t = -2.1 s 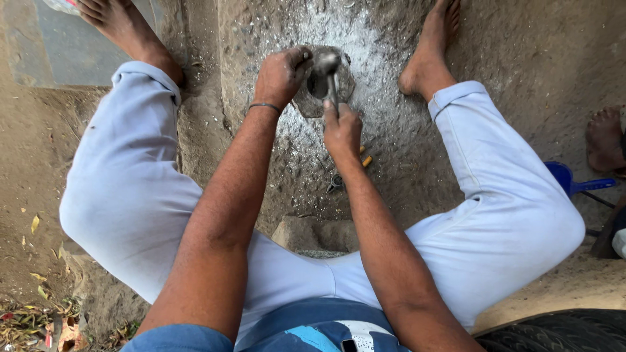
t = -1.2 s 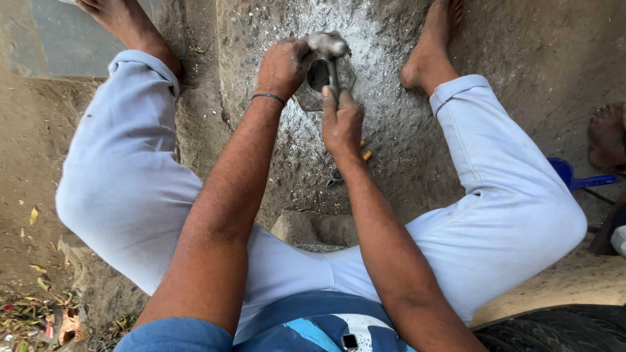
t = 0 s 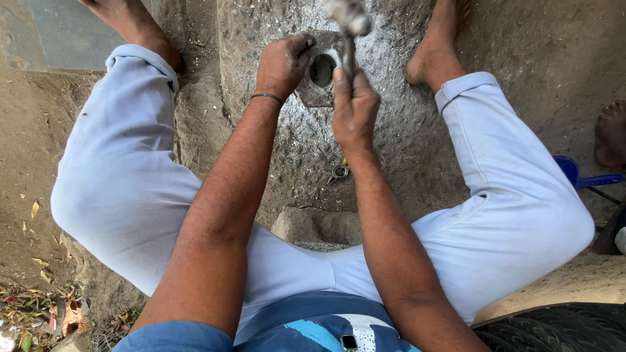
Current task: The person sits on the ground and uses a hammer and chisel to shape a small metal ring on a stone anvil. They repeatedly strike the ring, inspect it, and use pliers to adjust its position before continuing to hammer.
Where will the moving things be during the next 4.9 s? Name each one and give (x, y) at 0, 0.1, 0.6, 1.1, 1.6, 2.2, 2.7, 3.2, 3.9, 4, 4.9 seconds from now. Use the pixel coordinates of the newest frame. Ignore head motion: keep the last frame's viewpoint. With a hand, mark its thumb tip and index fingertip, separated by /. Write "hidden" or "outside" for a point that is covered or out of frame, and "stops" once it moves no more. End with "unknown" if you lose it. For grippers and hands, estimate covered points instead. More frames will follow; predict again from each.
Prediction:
ball-peen hammer: (349, 51) (330, 67) (339, 73) (386, 67) (377, 65) (335, 72) (329, 73) (359, 60) (325, 85) (326, 87) (334, 88)
thin metal chisel: (309, 42) (308, 41) (303, 36) (299, 30) (301, 36) hidden hidden (307, 34) (298, 31) (297, 30) (289, 22)
left hand: (313, 45)/(312, 40) (315, 49)/(312, 45) (314, 52)/(313, 46) (308, 36)/(311, 34) (309, 43)/(312, 39) (311, 51)/(311, 50) (315, 51)/(315, 49) (317, 37)/(313, 38) (308, 35)/(310, 37) (304, 25)/(309, 30) (299, 22)/(296, 27)
right hand: (340, 74)/(334, 83) (326, 81)/(325, 93) (331, 85)/(329, 98) (369, 84)/(359, 103) (361, 83)/(353, 102) (329, 90)/(330, 104) (330, 86)/(332, 93) (348, 74)/(346, 90) (320, 98)/(322, 112) (320, 99)/(321, 113) (325, 97)/(323, 113)

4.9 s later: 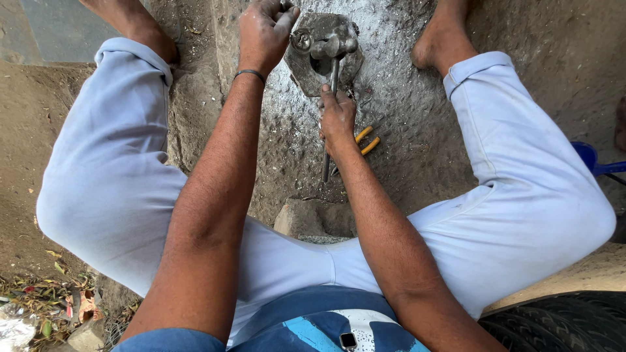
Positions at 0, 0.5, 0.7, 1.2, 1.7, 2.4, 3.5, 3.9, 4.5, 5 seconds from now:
ball-peen hammer: (335, 76) (333, 75) (334, 75) (350, 41) (361, 29) (357, 30) (340, 35) (334, 40) (332, 60) (356, 40)
thin metal chisel: (285, 6) (294, 15) (295, 16) (307, 23) (304, 23) (299, 22) (300, 26) (306, 28) (308, 30) (299, 25)
left hand: (295, 6)/(292, 11) (305, 19)/(299, 20) (305, 21)/(297, 23) (314, 28)/(306, 27) (310, 29)/(301, 31) (309, 25)/(306, 25) (310, 31)/(305, 27) (312, 33)/(309, 29) (313, 38)/(311, 31) (309, 30)/(310, 25)
right hand: (325, 86)/(323, 103) (325, 84)/(325, 104) (326, 85)/(324, 104) (341, 59)/(340, 78) (351, 45)/(352, 66) (348, 50)/(343, 71) (333, 57)/(335, 70) (333, 62)/(338, 75) (326, 78)/(324, 80) (344, 59)/(345, 74)

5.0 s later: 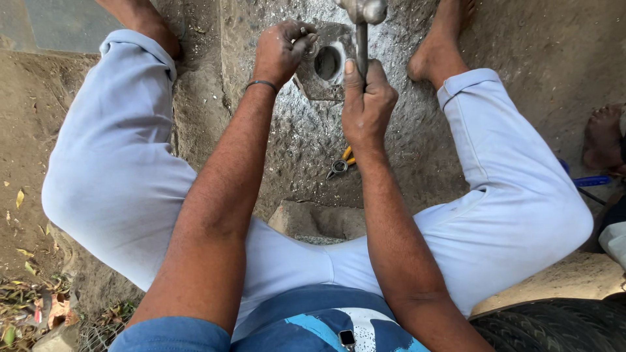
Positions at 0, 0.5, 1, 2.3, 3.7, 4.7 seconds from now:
ball-peen hammer: (362, 47) (340, 56) (341, 68) (378, 46) (318, 93) (311, 135)
small round metal ring: (310, 45) hidden hidden hidden (289, 20) outside
left hand: (313, 37)/(314, 32) (317, 42)/(316, 37) (317, 43)/(316, 36) (315, 28)/(318, 26) (285, 4)/(284, 0) outside
right hand: (350, 65)/(349, 79) (334, 72)/(336, 88) (332, 76)/(335, 86) (363, 60)/(357, 78) (309, 105)/(313, 119) outside

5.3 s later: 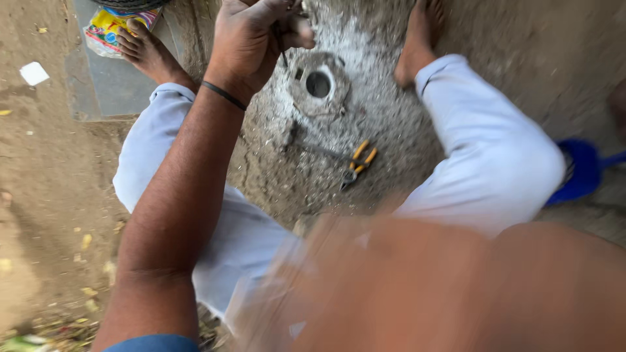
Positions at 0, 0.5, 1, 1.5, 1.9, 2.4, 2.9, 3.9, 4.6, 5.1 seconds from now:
thin metal chisel: (284, 57) outside outside outside hidden hidden hidden hidden (287, 72) (265, 42)
small round metal ring: outside outside outside (335, 3) outside outside outside outside (324, 12) (345, 11)
left hand: outside outside outside (324, 8)/outside (338, 2)/outside (339, 3)/outside (338, 17)/outside (340, 20)/(328, 7) (321, 26)/(319, 10) outside
right hand: (310, 200)/(298, 183) (375, 1)/outside outside (352, 12)/outside outside outside (348, 6)/outside (350, 7)/(361, 2) (330, 18)/(338, 16) (355, 7)/(356, 11)

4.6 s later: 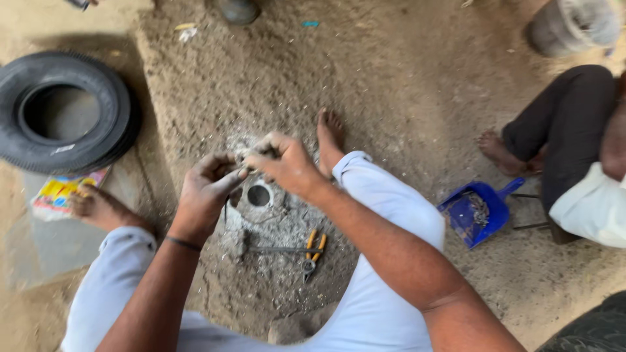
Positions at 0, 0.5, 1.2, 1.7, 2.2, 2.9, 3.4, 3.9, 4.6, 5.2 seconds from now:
ball-peen hammer: (269, 249) (269, 249) (269, 249) (269, 249) (269, 249) (255, 252) (298, 176) (297, 178) (254, 191) (255, 184)
thin metal chisel: (226, 207) (205, 189) hidden hidden hidden hidden (215, 170) (228, 187) (241, 190) (234, 184)
small round metal ring: (246, 159) (265, 154) (246, 190) stops
left hand: (245, 171)/(241, 160) (199, 155)/(205, 136) (179, 151)/(190, 148) (178, 152)/(191, 154) (181, 147)/(197, 156) (180, 137)/(184, 142) (224, 171)/(225, 167) (236, 186)/(237, 182) (248, 190)/(246, 187) (242, 186)/(244, 183)
right hand: (252, 161)/(258, 158) (267, 152)/(268, 153) (245, 206)/(245, 196) (240, 203)/(243, 181) (242, 210)/(251, 194) (251, 253)/(260, 241) (287, 198)/(298, 205) (288, 197)/(296, 205) (263, 204)/(267, 205) (259, 197)/(262, 196)

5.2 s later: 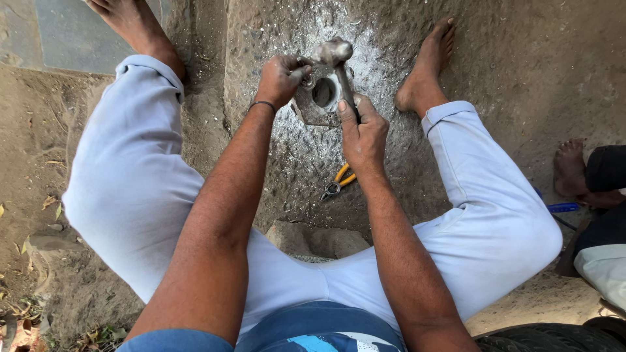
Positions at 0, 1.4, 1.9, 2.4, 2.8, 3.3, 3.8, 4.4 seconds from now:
thin metal chisel: (298, 62) (297, 57) (302, 55) (300, 59) (312, 70) (304, 67) (308, 71) (309, 70)
right hand: (340, 101)/(340, 100) (348, 100)/(346, 103) (346, 100)/(344, 104) (345, 102)/(341, 104) (342, 104)/(342, 114) (340, 103)/(339, 107) (338, 103)/(337, 101) (340, 101)/(339, 99)

